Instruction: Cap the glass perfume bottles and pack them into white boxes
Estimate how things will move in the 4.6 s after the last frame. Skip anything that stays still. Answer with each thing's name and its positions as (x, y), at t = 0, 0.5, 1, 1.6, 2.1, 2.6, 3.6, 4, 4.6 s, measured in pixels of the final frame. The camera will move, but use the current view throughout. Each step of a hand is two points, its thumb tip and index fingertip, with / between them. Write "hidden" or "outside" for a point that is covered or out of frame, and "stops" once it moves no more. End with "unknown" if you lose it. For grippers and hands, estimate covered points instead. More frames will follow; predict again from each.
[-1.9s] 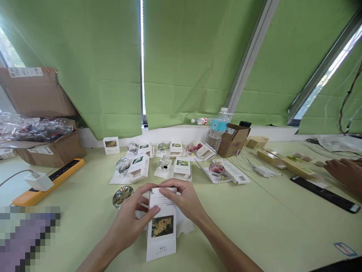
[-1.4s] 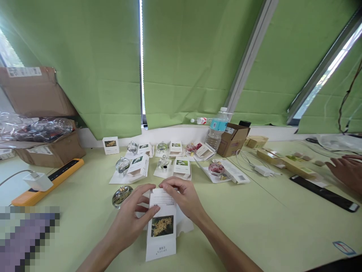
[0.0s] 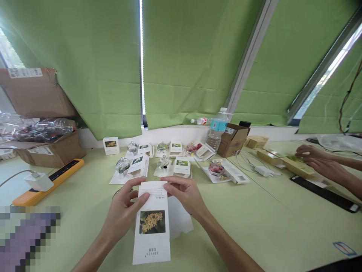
white printed box with yellow flower picture: (152, 221) (148, 222) (150, 226) (149, 230) (148, 232) (147, 232) (148, 234) (161, 236) (164, 231)
left hand: (149, 192)/(145, 182) (146, 192)/(143, 180) (149, 195)/(146, 183) (150, 197)/(148, 189) (151, 196)/(151, 194) (147, 194)/(147, 190) (150, 198)/(151, 194) (153, 208)/(154, 188) (156, 211)/(155, 194)
right hand: (165, 186)/(161, 180) (164, 188)/(159, 179) (166, 184)/(160, 183) (163, 188)/(160, 195) (162, 192)/(161, 197) (165, 191)/(157, 186) (160, 202)/(158, 193) (156, 209)/(154, 182) (155, 202)/(155, 184)

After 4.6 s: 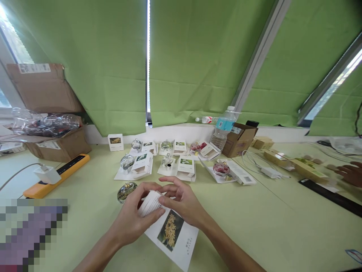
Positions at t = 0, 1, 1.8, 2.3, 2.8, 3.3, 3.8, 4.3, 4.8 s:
white printed box with yellow flower picture: (170, 229) (168, 220) (168, 221) (167, 215) (166, 209) (162, 212) (161, 213) (161, 213) (153, 204)
left hand: (162, 208)/(160, 191) (160, 200)/(159, 182) (160, 201)/(160, 181) (156, 194)/(155, 183) (153, 189)/(151, 176) (152, 190)/(151, 175) (152, 191)/(152, 175) (153, 191)/(153, 177) (144, 180)/(142, 170)
right hand: (161, 199)/(160, 181) (163, 191)/(163, 183) (166, 187)/(167, 186) (170, 182)/(170, 177) (173, 182)/(170, 172) (169, 186)/(166, 177) (169, 190)/(165, 177) (169, 191)/(165, 178) (171, 190)/(167, 169)

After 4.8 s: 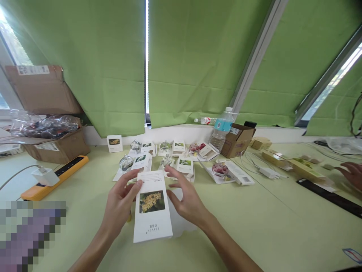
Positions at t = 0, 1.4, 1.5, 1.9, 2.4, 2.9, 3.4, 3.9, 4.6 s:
white printed box with yellow flower picture: (152, 205) (185, 165) (187, 166) (194, 175) (190, 185) stops
plain white cardboard insert: (177, 216) (177, 216) (177, 216) (177, 216) (164, 209) (160, 212) (161, 211) (159, 214) (151, 237)
left hand: (143, 181)/(141, 172) (148, 186)/(147, 181) (148, 186)/(147, 182) (146, 189)/(147, 184) (145, 194)/(142, 182) (138, 195)/(143, 192) (138, 193)/(144, 190) (139, 192)/(142, 188) (138, 194)/(144, 180)
right hand: (169, 191)/(166, 170) (189, 167)/(192, 163) (191, 168)/(194, 162) (200, 176)/(201, 172) (195, 185)/(194, 181) (193, 191)/(196, 186) (197, 175)/(194, 167) (210, 164)/(206, 168) (170, 200)/(167, 204)

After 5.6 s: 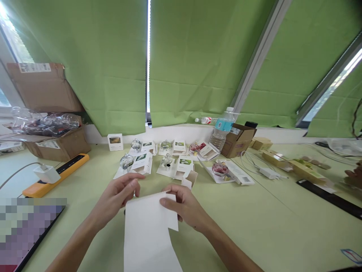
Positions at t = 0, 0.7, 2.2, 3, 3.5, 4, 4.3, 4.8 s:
plain white cardboard insert: (149, 234) (135, 212) (139, 195) (135, 196) (138, 195) (139, 193) (139, 193) (146, 202)
left hand: (138, 181)/(145, 178) (121, 181)/(137, 187) (133, 192)/(137, 196) (139, 196)/(140, 193) (142, 194)/(143, 191) (143, 195)/(147, 190) (145, 199)/(144, 194) (151, 213)/(149, 197)
right hand: (162, 201)/(162, 201) (172, 186)/(169, 187) (165, 196)/(155, 182) (160, 208)/(147, 194) (146, 237)/(154, 184) (149, 220)/(152, 185) (148, 227)/(156, 181) (156, 208)/(154, 202)

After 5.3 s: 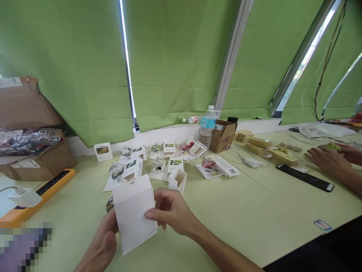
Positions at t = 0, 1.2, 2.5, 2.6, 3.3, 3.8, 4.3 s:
white printed box with yellow flower picture: (178, 181) (173, 194) (161, 209) (161, 209) (158, 206) stops
plain white cardboard insert: (136, 213) (187, 154) (161, 175) (162, 175) (165, 173) (162, 176) (161, 178)
left hand: (107, 232)/(137, 204) (170, 190)/(161, 173) (153, 202)/(150, 188) (153, 202)/(149, 185) (149, 199)/(147, 183) (150, 201)/(147, 186) (150, 202)/(147, 184)
right hand: (147, 216)/(146, 205) (191, 163)/(190, 161) (166, 183)/(168, 174) (167, 182)/(168, 174) (171, 179)/(171, 173) (167, 182)/(170, 179) (165, 185)/(168, 184)

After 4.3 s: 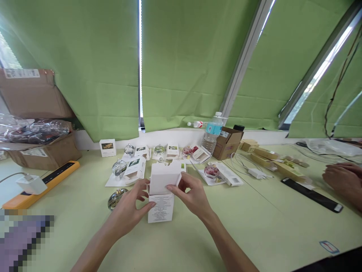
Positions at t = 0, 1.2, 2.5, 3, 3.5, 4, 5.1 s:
white printed box with yellow flower picture: (161, 207) (161, 207) (161, 207) (158, 202) (156, 201) (156, 201) (158, 192)
plain white cardboard insert: (165, 179) (164, 180) (161, 186) (158, 182) (156, 182) (156, 182) (158, 178)
left hand: (153, 202)/(151, 184) (153, 201)/(151, 185) (153, 200)/(151, 184) (150, 198)/(149, 183) (150, 196)/(148, 182) (149, 197)/(149, 182) (145, 191)/(141, 173)
right hand: (169, 187)/(172, 186) (171, 185)/(170, 180) (173, 186)/(171, 187) (171, 189)/(167, 189) (168, 190)/(162, 192) (168, 191)/(161, 191) (166, 190)/(164, 182)

